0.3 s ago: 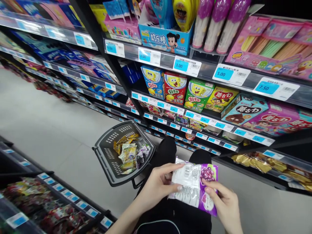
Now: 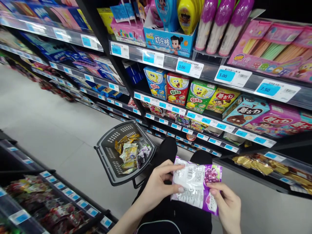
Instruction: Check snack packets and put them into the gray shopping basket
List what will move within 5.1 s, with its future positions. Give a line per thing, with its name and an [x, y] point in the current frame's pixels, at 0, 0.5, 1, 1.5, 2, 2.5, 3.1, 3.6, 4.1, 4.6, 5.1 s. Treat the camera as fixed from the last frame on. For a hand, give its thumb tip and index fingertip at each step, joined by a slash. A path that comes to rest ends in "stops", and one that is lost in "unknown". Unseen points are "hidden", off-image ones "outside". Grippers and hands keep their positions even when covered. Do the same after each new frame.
purple grape gummy packet: [197, 185] [198, 190] [199, 191] [201, 192] [194, 187] [188, 182] [188, 181] [188, 179] [189, 179] [190, 185] [192, 183]
left hand: [185, 190]/[186, 167] [185, 205]/[187, 191] [181, 188]/[185, 188] [181, 183]/[181, 184] [178, 178]/[182, 160] [179, 176]/[183, 167] [179, 172]/[182, 167] [180, 171]/[183, 165] [180, 172]/[184, 166] [184, 177]/[187, 169] [181, 171]/[185, 180]
right hand: [210, 187]/[206, 188] [212, 189]/[209, 191] [213, 188]/[212, 195] [218, 190]/[221, 193] [208, 180]/[215, 179] [207, 187]/[203, 172] [209, 184]/[207, 165] [208, 181]/[210, 166] [208, 182]/[210, 172] [211, 185]/[211, 186] [208, 176]/[205, 174]

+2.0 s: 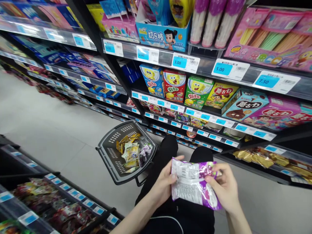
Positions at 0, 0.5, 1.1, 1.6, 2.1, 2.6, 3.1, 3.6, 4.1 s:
purple grape gummy packet: [195, 183] [188, 178] [189, 177] [188, 175] [189, 175] [191, 181] [193, 179] [200, 197] [205, 186]
left hand: [179, 175]/[182, 157] [179, 172]/[183, 164] [180, 168]/[183, 164] [180, 168]/[184, 162] [181, 168]/[184, 162] [184, 173]/[188, 166] [181, 168]/[186, 176] [180, 169]/[197, 171] [189, 193]/[192, 188]
right hand: [208, 176]/[215, 174] [208, 182]/[203, 167] [209, 179]/[208, 161] [209, 177]/[210, 162] [209, 177]/[211, 168] [211, 180]/[212, 181] [209, 172]/[206, 170] [214, 185]/[214, 187] [227, 187]/[219, 184]

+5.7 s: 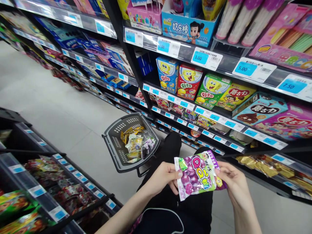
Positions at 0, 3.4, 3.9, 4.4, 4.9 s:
purple grape gummy packet: [199, 175] [140, 152] stops
purple grape gummy packet: hidden hidden hidden [217, 129] [217, 141]
left hand: [186, 174]/[185, 180] [172, 187]/[160, 165] [167, 173]/[159, 159] [165, 169]/[160, 158] [194, 154]/[201, 158]

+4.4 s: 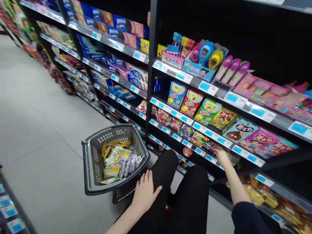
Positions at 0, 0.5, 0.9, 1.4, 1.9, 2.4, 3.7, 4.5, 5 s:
purple grape gummy packet: [211, 147] [213, 153] [189, 164] [185, 165] [185, 169] [185, 170] [185, 166] stops
left hand: [159, 185]/[154, 171] [192, 165]/[197, 172] [178, 164]/[184, 157] [183, 166]/[180, 154] [181, 168]/[181, 167] [184, 172]/[184, 168] [180, 163]/[177, 158] [181, 163]/[180, 164] [181, 161]/[181, 163]
right hand: [211, 149]/[212, 145] [220, 162]/[217, 157] [197, 165]/[195, 164] [193, 169]/[194, 163] [191, 171]/[191, 173] [189, 172]/[189, 172] [190, 168]/[194, 167] [196, 170]/[194, 167] [196, 171]/[198, 177]

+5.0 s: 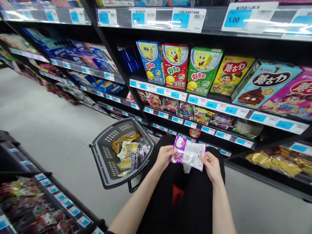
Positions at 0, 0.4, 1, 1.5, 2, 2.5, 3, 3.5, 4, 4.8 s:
purple grape gummy packet: [188, 153] [191, 153] [186, 154] [183, 158] [185, 156] [184, 156] [184, 156] [187, 157] [178, 163] [110, 160]
left hand: [179, 149]/[180, 151] [175, 150]/[178, 147] [177, 150]/[177, 146] [178, 153]/[175, 139] [177, 151]/[175, 139] [177, 151]/[176, 142] [177, 151]/[176, 142] [177, 150]/[177, 144] [179, 151]/[175, 141] [107, 159]/[107, 157]
right hand: [200, 156]/[204, 161] [202, 156]/[201, 155] [203, 156]/[202, 153] [194, 158]/[192, 155] [196, 156]/[198, 154] [196, 156]/[198, 155] [197, 156]/[198, 155] [199, 159]/[201, 160] [175, 179]/[169, 180] [178, 174]/[173, 174]

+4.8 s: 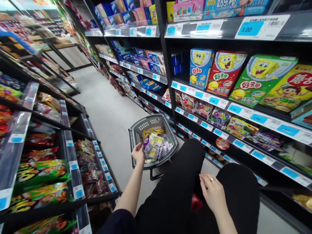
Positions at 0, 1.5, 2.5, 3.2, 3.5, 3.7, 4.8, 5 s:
purple grape gummy packet: [145, 144] [161, 152] stops
purple grape gummy packet: hidden [271, 145] [222, 165] [224, 168] [223, 169] [226, 172] [231, 178] [226, 172]
left hand: [143, 142]/[142, 141] [225, 163]/[228, 164] [215, 164]/[216, 160] [217, 161]/[219, 164] [216, 159]/[214, 164] [217, 161]/[214, 162] [220, 172]/[220, 169] [217, 162]/[215, 162]
right hand: [203, 178]/[198, 177] [285, 150]/[276, 145] [231, 172]/[231, 162] [234, 168]/[234, 173] [236, 170]/[236, 176] [239, 171]/[238, 176] [241, 175]/[238, 169] [241, 173]/[238, 170]

